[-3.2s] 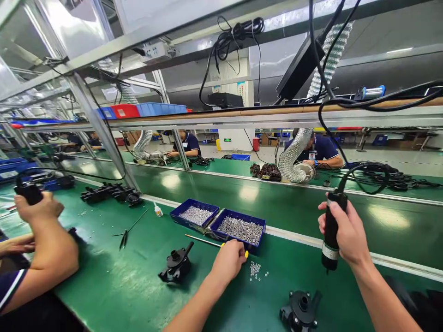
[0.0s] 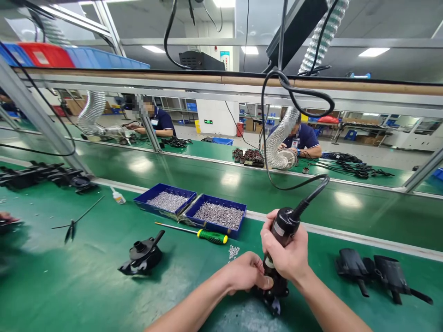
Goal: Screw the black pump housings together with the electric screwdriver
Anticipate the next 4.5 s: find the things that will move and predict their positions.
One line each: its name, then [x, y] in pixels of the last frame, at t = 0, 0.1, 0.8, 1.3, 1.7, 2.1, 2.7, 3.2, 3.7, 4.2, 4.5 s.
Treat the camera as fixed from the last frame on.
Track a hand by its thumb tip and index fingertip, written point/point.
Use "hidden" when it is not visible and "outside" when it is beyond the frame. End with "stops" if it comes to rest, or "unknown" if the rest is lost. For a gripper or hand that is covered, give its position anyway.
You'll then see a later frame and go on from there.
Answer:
black electric screwdriver: [278, 244] [278, 243] [280, 251] [293, 233] [290, 232] [289, 233] [279, 241] [277, 236] [295, 239] [290, 238] [291, 240]
black pump housing: [274, 295] [274, 294] [278, 284] [278, 284] [281, 280] [281, 284] [277, 282] stops
left hand: [274, 288]/[261, 279] [275, 289]/[261, 282] [242, 255]/[242, 264] [260, 261]/[258, 267] [269, 265]/[267, 267] [277, 281]/[267, 278] [278, 284]/[264, 279] [278, 285]/[264, 273] [272, 276]/[266, 269] [237, 252]/[236, 264] [238, 250]/[239, 259]
right hand: [263, 229]/[267, 220] [262, 228]/[265, 221] [262, 241]/[267, 232] [282, 215]/[288, 211] [278, 217]/[283, 213] [276, 217]/[281, 213] [260, 247]/[263, 235] [262, 221]/[267, 217] [286, 229]/[290, 218] [275, 234]/[277, 225] [274, 235]/[277, 227]

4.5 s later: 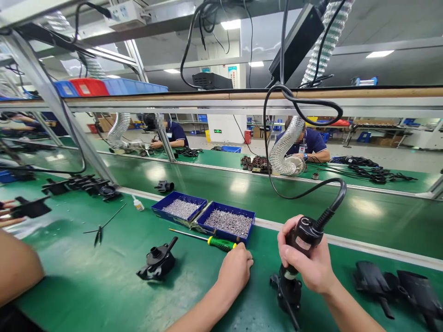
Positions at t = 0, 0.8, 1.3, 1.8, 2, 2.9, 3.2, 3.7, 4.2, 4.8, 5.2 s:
black electric screwdriver: [299, 249] [304, 245] [295, 251] [297, 247] [299, 248] [294, 244] [296, 241] [309, 248] [298, 269] [300, 244] [299, 243]
black pump housing: [288, 291] [288, 291] [282, 295] [285, 297] [287, 297] [283, 294] [295, 304] [295, 304] [295, 304] [295, 304] [289, 295]
left hand: [247, 259]/[248, 269] [270, 271]/[260, 278] [277, 274]/[264, 281] unknown
right hand: [282, 244]/[284, 236] [287, 233]/[292, 228] [277, 242]/[281, 235] [279, 239]/[284, 233] [284, 235]/[288, 230] [278, 237]/[283, 230] [278, 232]/[284, 232] [289, 236]/[294, 232] [279, 284]/[278, 266] [286, 230]/[291, 229] [283, 231]/[288, 229]

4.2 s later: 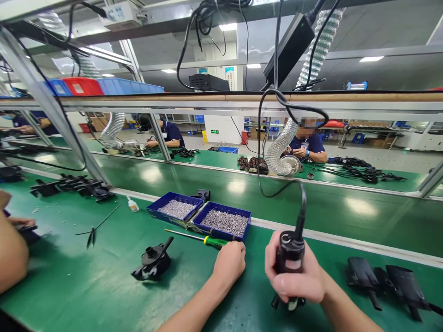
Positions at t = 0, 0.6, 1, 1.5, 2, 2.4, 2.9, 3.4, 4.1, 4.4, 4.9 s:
black electric screwdriver: [290, 263] [292, 240] [291, 239] [290, 240] [289, 239] [282, 238] [283, 242] [286, 243] [283, 242] [285, 244] [287, 245]
black pump housing: [289, 301] [289, 301] [278, 284] [278, 281] [287, 284] [296, 294] [300, 300] [303, 302] [309, 308] [313, 309] [313, 309]
left hand: [240, 251]/[242, 257] [262, 271]/[259, 274] [261, 272]/[266, 273] [271, 276]/[264, 276] [282, 287]/[267, 274] [290, 290]/[271, 277] [287, 288]/[273, 273] [287, 291]/[272, 277] [292, 292]/[279, 283] [293, 290]/[278, 281] [294, 292]/[276, 276]
right hand: [271, 277]/[271, 260] [280, 227]/[284, 226] [277, 228]/[281, 226] [275, 229]/[280, 226] [273, 228]/[278, 225] [265, 224]/[271, 217] [295, 227]/[273, 214] [270, 224]/[272, 220] [265, 225]/[269, 221] [293, 228]/[272, 218] [269, 229]/[272, 223]

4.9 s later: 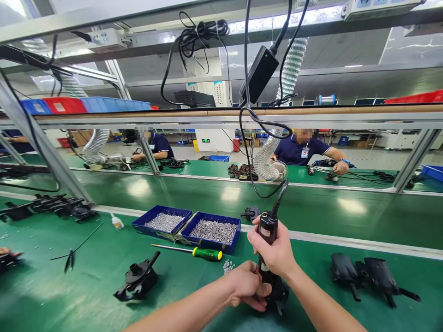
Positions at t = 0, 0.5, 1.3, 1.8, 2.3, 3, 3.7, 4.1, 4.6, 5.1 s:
black electric screwdriver: [267, 245] [280, 236] [265, 252] [266, 252] [283, 236] [272, 232] [272, 244] [274, 245] [267, 236] [264, 237]
black pump housing: [276, 295] [274, 287] [266, 290] [267, 289] [268, 282] [267, 284] [265, 279] [264, 279] [272, 293] [273, 296]
left hand: [280, 293]/[264, 280] [272, 292]/[268, 256] [280, 294]/[276, 260] [280, 296]/[276, 267] [273, 293]/[265, 255] [273, 294]/[265, 256] [269, 290]/[263, 252] [270, 290]/[263, 253] [281, 314]/[273, 266] [282, 318]/[273, 268]
right hand: [249, 232]/[254, 227] [270, 227]/[274, 224] [256, 263]/[260, 255] [255, 254]/[257, 250] [276, 227]/[279, 227] [266, 227]/[270, 228] [265, 241]/[271, 239] [265, 245]/[271, 243] [266, 230]/[271, 228] [260, 236]/[266, 234]

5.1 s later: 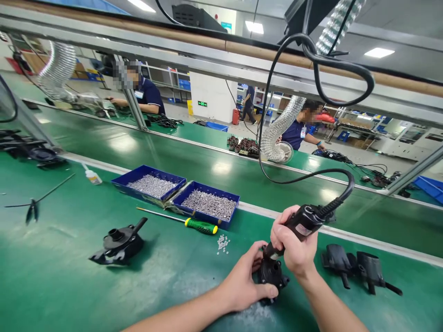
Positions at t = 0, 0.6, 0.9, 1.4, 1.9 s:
black electric screwdriver: [292, 231] [289, 234] [306, 233] [291, 226] [286, 233]
black pump housing: [271, 278] [270, 280] [268, 277] [259, 262] [251, 254]
black pump housing: [337, 260] [337, 260] [337, 260] [337, 260] [337, 247]
black pump housing: [370, 268] [370, 268] [370, 268] [370, 268] [358, 246]
left hand: [280, 300]/[273, 251] [283, 304]/[274, 252] [279, 306]/[266, 245] [264, 265]/[248, 232] [255, 258]/[251, 246]
right hand: [275, 224]/[281, 223] [271, 221]/[275, 225] [288, 208]/[293, 209] [293, 221]/[301, 214] [330, 247]/[345, 234]

